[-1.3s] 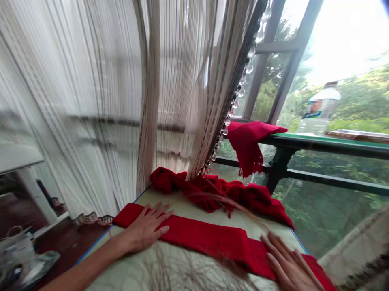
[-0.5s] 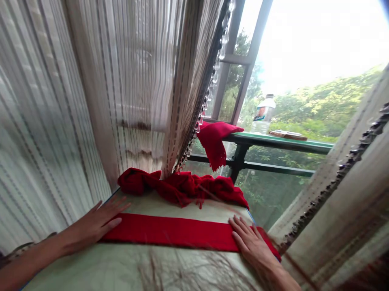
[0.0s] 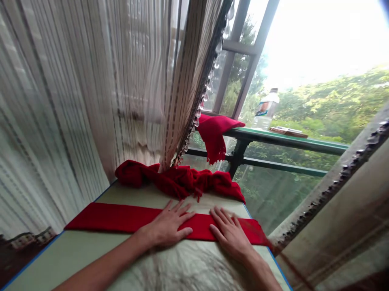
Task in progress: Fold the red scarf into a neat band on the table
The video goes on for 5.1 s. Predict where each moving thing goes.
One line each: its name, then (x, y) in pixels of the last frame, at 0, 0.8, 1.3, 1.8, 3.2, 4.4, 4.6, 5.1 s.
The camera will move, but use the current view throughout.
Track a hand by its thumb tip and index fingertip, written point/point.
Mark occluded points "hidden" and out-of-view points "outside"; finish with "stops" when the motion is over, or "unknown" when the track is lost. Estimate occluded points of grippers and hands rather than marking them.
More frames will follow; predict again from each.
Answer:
left hand: (192, 231)/(197, 213) (189, 230)/(194, 210) (190, 230)/(193, 209) (190, 230)/(193, 209) (194, 236)/(196, 213) (172, 231)/(179, 210) stops
right hand: (211, 227)/(210, 211) (244, 225)/(239, 213) (200, 220)/(200, 206) (230, 216)/(230, 200) (206, 226)/(206, 211) (250, 222)/(250, 208) (201, 218)/(202, 201) (232, 227)/(232, 213)

